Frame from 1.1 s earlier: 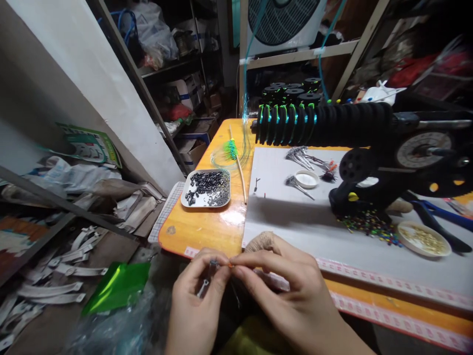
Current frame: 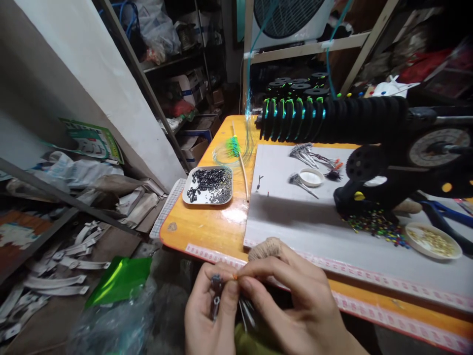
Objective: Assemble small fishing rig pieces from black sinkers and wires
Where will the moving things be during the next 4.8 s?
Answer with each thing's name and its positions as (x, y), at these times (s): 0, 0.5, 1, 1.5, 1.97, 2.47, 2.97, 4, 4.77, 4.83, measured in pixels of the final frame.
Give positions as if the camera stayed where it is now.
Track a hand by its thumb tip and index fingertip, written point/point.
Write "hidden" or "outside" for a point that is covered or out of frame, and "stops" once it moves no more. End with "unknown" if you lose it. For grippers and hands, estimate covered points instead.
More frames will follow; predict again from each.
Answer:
bunch of wires with orange beads: (234, 288) (229, 299) (230, 296) (233, 296) (174, 284) (200, 239) hidden hidden hidden hidden
bundle of wires with grey stoppers: hidden hidden hidden hidden hidden hidden hidden (184, 288) (211, 277) (213, 276)
left hand: (234, 275)/(233, 290) (233, 281)/(231, 299) (232, 277)/(231, 292) (235, 280)/(232, 293) (170, 263)/(169, 277) (191, 232)/(191, 214) (202, 218)/(218, 209) (209, 288)/(212, 306) unknown
right hand: (251, 275)/(241, 283) (252, 276)/(240, 279) (252, 282)/(240, 284) (251, 288)/(240, 292) (251, 278)/(238, 284) (258, 263)/(248, 264) (257, 255)/(248, 256) (272, 256)/(251, 262) (242, 279)/(231, 289) (243, 272)/(232, 281)

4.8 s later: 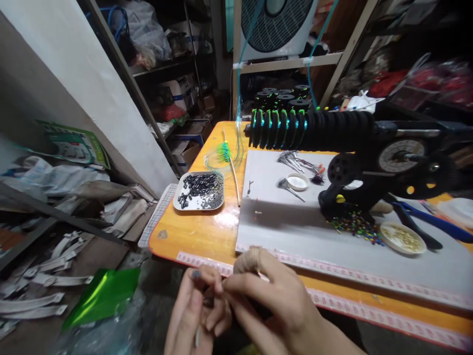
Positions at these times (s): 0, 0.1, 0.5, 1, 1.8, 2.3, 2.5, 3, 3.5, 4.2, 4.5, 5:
bundle of wires with grey stoppers: (202, 286) (204, 285) (216, 280) (194, 299) (197, 301) (202, 293) (136, 308) (217, 283) (202, 284) (192, 293) (193, 295) (188, 297)
right hand: (234, 286)/(223, 297) (234, 279)/(224, 289) (226, 277)/(215, 283) (241, 281)/(231, 285) (241, 284)/(230, 291) (233, 294)/(220, 296) (245, 288)/(232, 293) (232, 275)/(222, 284) (236, 280)/(223, 287) (239, 288)/(226, 293) stops

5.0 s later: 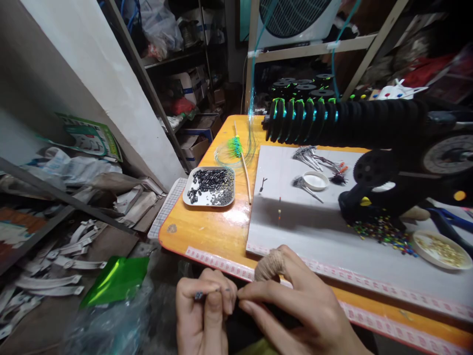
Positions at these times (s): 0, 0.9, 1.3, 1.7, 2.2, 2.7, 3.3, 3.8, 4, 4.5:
bundle of wires with grey stoppers: (199, 297) (207, 293) (184, 291) (157, 289) (181, 237) (195, 209) (209, 263) (212, 267) stops
left hand: (213, 290)/(218, 296) (222, 288)/(224, 295) unknown
right hand: (251, 293)/(238, 299) (248, 292)/(234, 293) (246, 293)/(232, 284) (248, 288)/(239, 296) (251, 272)/(243, 281) (261, 273)/(251, 277) (258, 285)/(247, 290) (260, 282)/(250, 281) stops

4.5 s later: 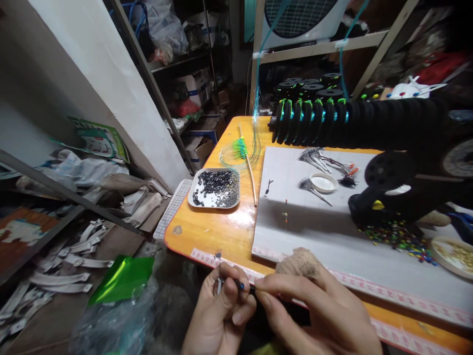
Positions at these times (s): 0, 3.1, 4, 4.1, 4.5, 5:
bundle of wires with grey stoppers: (219, 270) (216, 290) hidden hidden hidden (176, 320)
left hand: (233, 279)/(233, 279) (221, 284)/(228, 296) unknown
right hand: (268, 288)/(258, 287) (254, 291)/(239, 292) (255, 291)/(240, 291) (256, 291)/(241, 291) (257, 296)/(245, 301) (261, 293)/(250, 301)

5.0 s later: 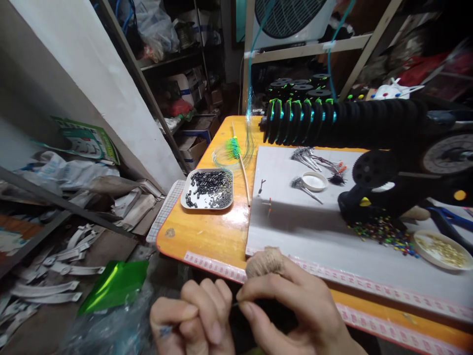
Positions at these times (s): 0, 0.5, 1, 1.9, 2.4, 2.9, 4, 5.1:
bunch of wires with orange beads: hidden hidden hidden hidden hidden hidden (235, 317) (226, 354)
bundle of wires with grey stoppers: (166, 330) (191, 283) (189, 304) (187, 327) hidden hidden hidden hidden
small black sinker rig piece: hidden hidden (246, 214) (265, 188) stops
left hand: (169, 318)/(182, 329) (241, 296)/(236, 299) unknown
right hand: (255, 295)/(243, 304) (258, 285)/(245, 293) (300, 179)/(280, 175) (266, 310)/(270, 314) (277, 333)/(277, 334) (301, 326)/(288, 335) (253, 320)/(243, 323) outside/(241, 352)

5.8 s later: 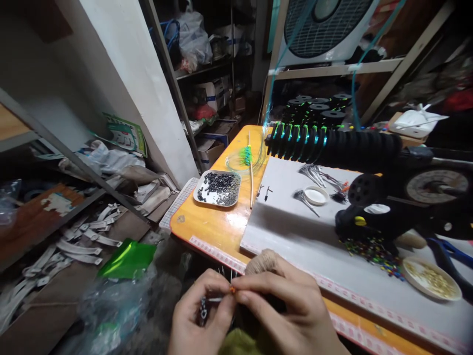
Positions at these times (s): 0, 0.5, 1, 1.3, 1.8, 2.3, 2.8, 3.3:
bunch of wires with orange beads: (226, 292) (224, 295) (218, 286) (206, 293) (207, 294) (212, 293) (220, 296) (223, 285)
left hand: (237, 290)/(234, 302) (233, 294)/(233, 306) (222, 287)/(221, 298) (211, 290)/(212, 296) (211, 291)/(213, 298) (216, 291)/(218, 297) (231, 297)/(228, 300) (226, 285)/(226, 291)
right hand: (243, 289)/(231, 289) (240, 294)/(228, 295) (245, 293)/(234, 293) (252, 290)/(240, 288) (249, 291)/(236, 288) (245, 295)/(234, 290) (240, 290)/(231, 294) (243, 290)/(234, 293)

